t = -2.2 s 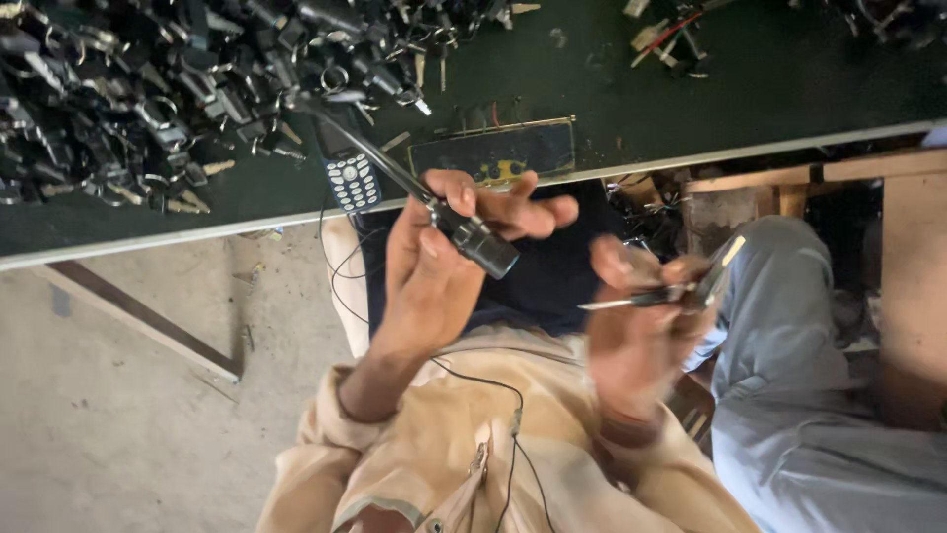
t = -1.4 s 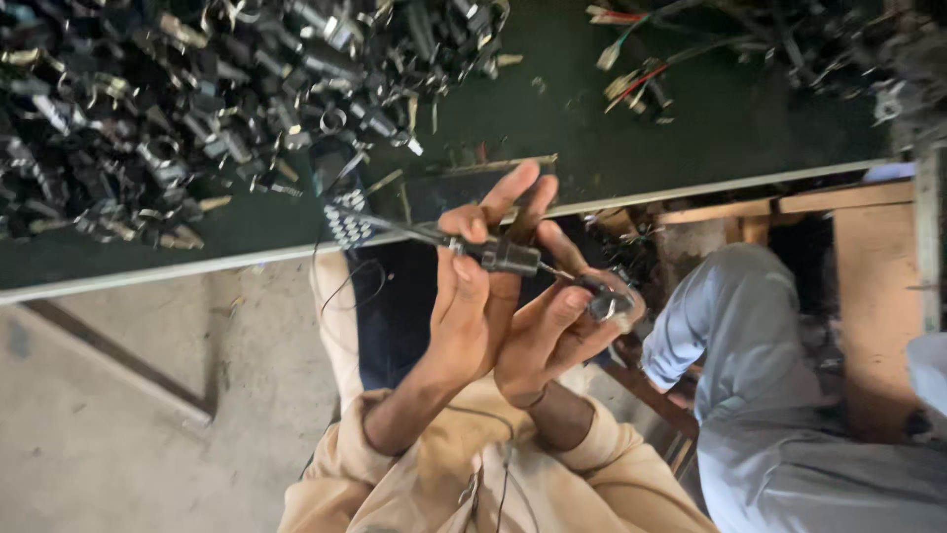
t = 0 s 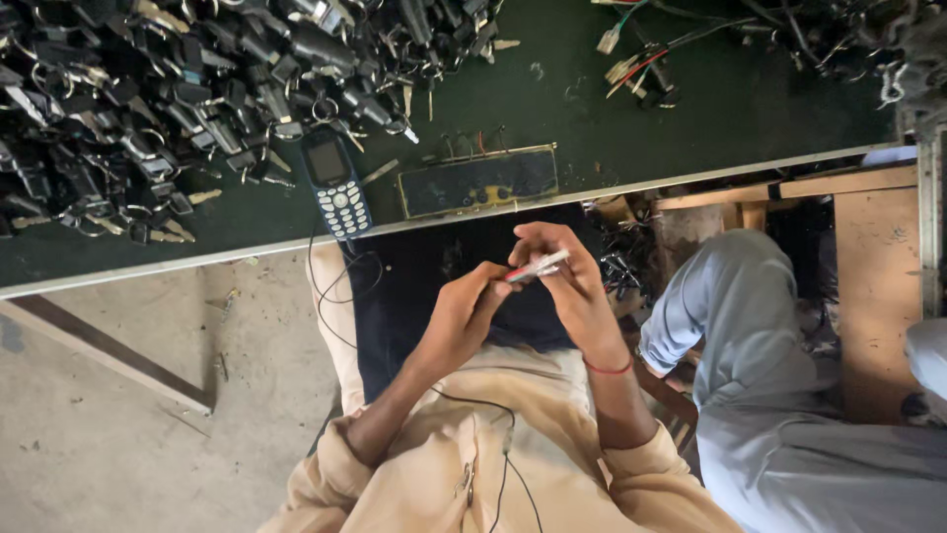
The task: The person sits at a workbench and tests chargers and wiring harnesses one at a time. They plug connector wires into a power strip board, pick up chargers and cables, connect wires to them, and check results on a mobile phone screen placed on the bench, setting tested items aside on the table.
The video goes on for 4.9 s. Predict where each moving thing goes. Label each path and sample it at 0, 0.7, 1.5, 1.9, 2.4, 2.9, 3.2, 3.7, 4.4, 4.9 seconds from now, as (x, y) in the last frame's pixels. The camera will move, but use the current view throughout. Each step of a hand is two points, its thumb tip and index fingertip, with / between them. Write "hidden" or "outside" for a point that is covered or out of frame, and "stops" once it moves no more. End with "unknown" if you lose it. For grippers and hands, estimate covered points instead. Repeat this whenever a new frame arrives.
black ignition switch with wire harness: (511, 278) (496, 293) (497, 293) (505, 291) (500, 278) (503, 276) (511, 279) (519, 273) (502, 262) (501, 259)
left hand: (506, 285)/(509, 275) (489, 279)/(493, 295) (487, 285)/(499, 296) (501, 285)/(508, 293) (497, 277)/(486, 273) (498, 252)/(482, 229) (514, 269)/(508, 248) (517, 267)/(517, 267) (495, 245)/(482, 251) (496, 241)/(481, 245)
right hand: (534, 258)/(521, 236) (542, 260)/(516, 254) (522, 290)/(510, 254) (519, 284)/(524, 279) (533, 261)/(526, 266) (522, 224)/(506, 231) (544, 233)/(530, 226) (561, 238)/(542, 237) (537, 222)/(530, 234) (521, 222)/(514, 232)

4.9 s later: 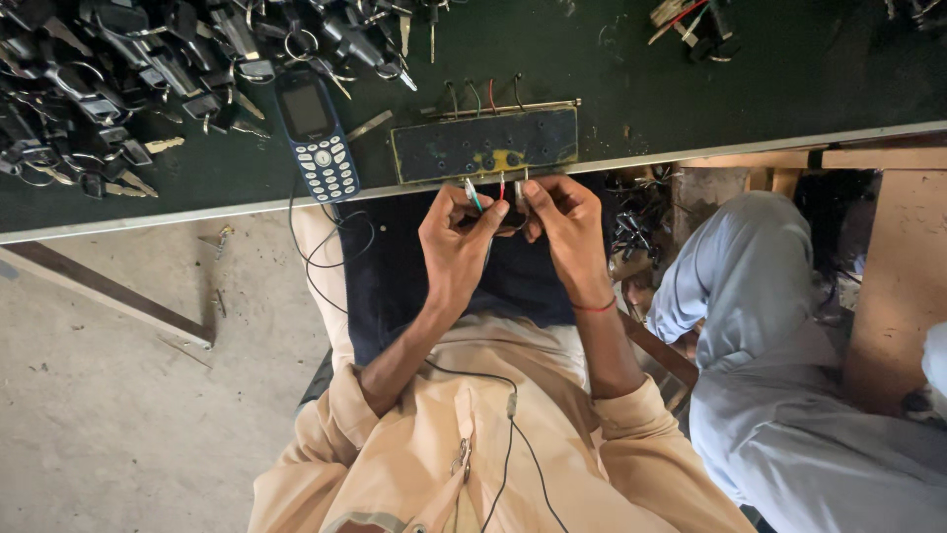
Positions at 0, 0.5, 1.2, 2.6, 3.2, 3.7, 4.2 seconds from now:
black ignition switch with wire harness: (506, 225) (506, 217) (505, 248) (491, 245) (522, 275) (511, 249) (498, 258)
black-headed keys on a ring: hidden hidden hidden hidden hidden (589, 307) (627, 299)
left hand: (502, 205)/(485, 209) (505, 200)/(492, 199) (490, 202)/(483, 219) (473, 187)/(472, 209) (461, 182)/(464, 189) (561, 304)/(588, 282) (587, 314)/(577, 295)
right hand: (531, 186)/(523, 196) (532, 187)/(515, 207) (512, 187)/(504, 192) (517, 212)/(495, 207) (561, 301)/(558, 280) (589, 321)/(572, 292) (619, 320)/(614, 302)

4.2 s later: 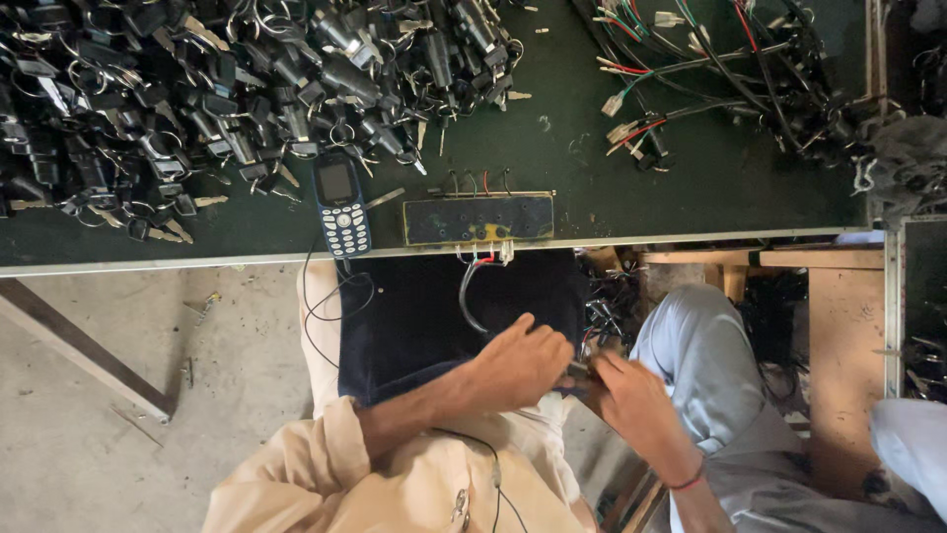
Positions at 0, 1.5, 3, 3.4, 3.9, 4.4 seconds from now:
black ignition switch with wire harness: hidden hidden hidden hidden (766, 94) (847, 67)
right hand: (594, 391)/(589, 372) outside outside/(441, 497) (575, 483)/(520, 421) (754, 104)/(764, 70) outside

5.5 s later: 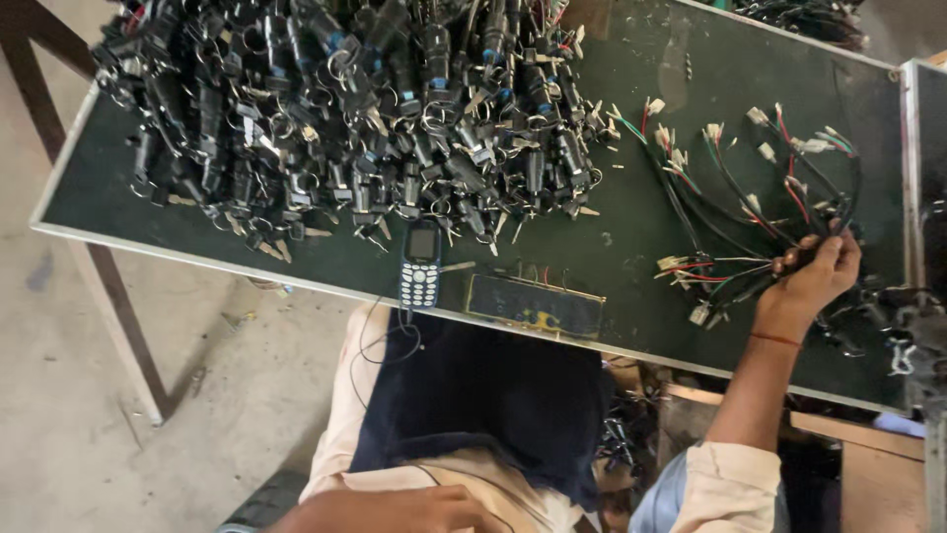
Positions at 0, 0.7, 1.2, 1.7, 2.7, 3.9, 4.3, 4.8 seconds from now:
black ignition switch with wire harness: (834, 225) (851, 243) (902, 259) (504, 346) (504, 423) (491, 391) (501, 388) (510, 390)
left hand: outside outside outside (512, 315)/(551, 324) (508, 430)/(505, 439) (523, 390)/(519, 379) (519, 386)/(518, 382) (521, 393)/(519, 387)
right hand: (847, 225)/(844, 208) (869, 238)/(868, 226) (928, 256)/(929, 241) (508, 406)/(509, 398) (553, 393)/(542, 394) (562, 382)/(559, 378) (558, 385)/(555, 377) (558, 392)/(564, 384)

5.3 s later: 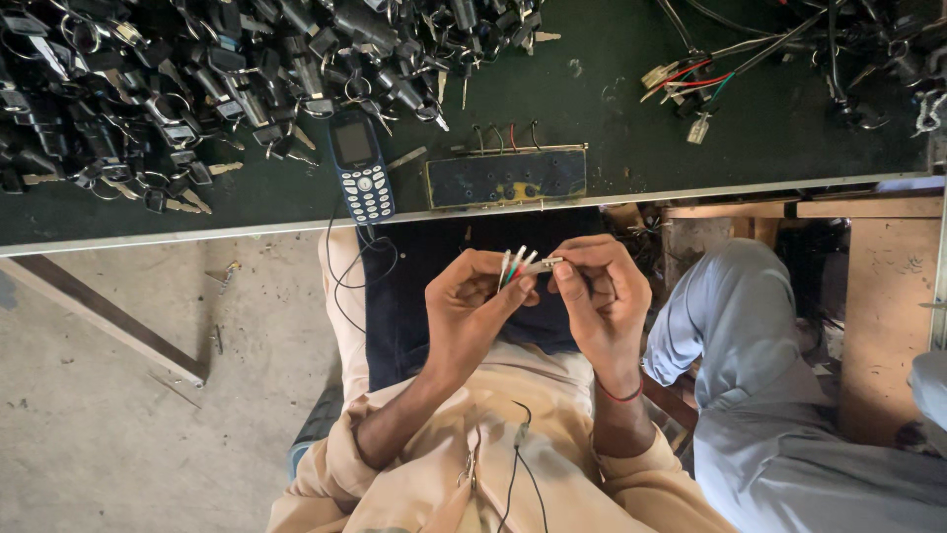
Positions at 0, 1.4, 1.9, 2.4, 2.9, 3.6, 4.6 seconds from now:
black ignition switch with wire harness: (507, 281) (521, 281) (517, 276) (509, 271) (521, 271) (531, 295) (511, 279)
left hand: (524, 283)/(517, 273) (525, 286)/(532, 270) (523, 276)/(534, 270) (519, 272)/(523, 252) (533, 277)/(520, 223) (525, 281)/(534, 270) (512, 237)/(507, 235)
right hand: (560, 264)/(564, 253) (557, 268)/(558, 257) (559, 259)/(551, 247) (536, 276)/(535, 250) (554, 275)/(547, 260) (599, 270)/(577, 269) (537, 227)/(533, 251)

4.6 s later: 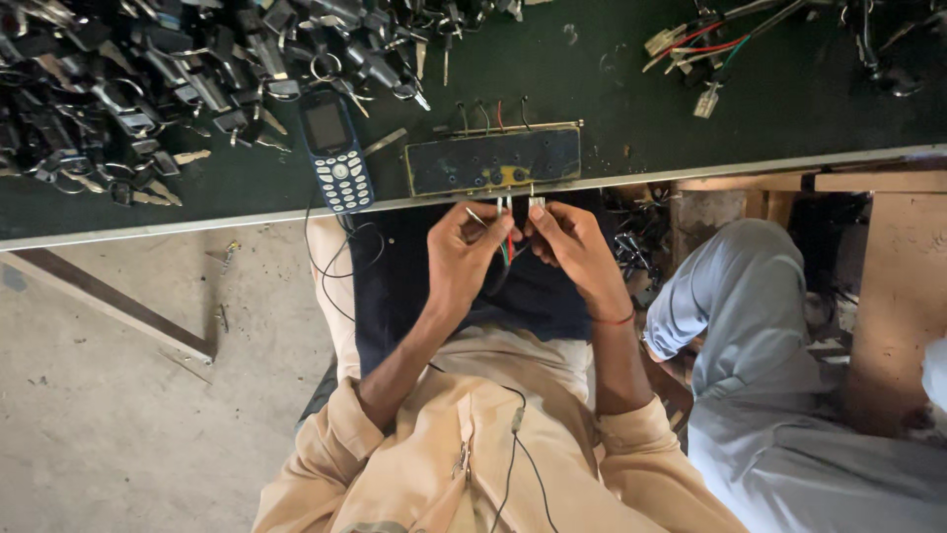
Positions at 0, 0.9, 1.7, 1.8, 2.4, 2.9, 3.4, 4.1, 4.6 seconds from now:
black ignition switch with wire harness: (506, 264) (497, 248) (486, 254) (494, 259) (501, 259) (497, 257) (499, 259) (497, 260) (488, 248)
left hand: (506, 219)/(501, 217) (502, 206)/(491, 206) (485, 201)/(480, 199) (488, 207)/(483, 206) (497, 210)/(493, 217) (491, 203)/(491, 206) (483, 214)/(476, 213) (477, 207)/(468, 211) (473, 205)/(471, 213)
right hand: (533, 209)/(528, 234) (524, 201)/(519, 230) (510, 208)/(505, 220) (509, 208)/(505, 217) (513, 207)/(511, 220) (512, 206)/(509, 215) (511, 207)/(509, 217) (519, 210)/(510, 217) (475, 240)/(461, 222)

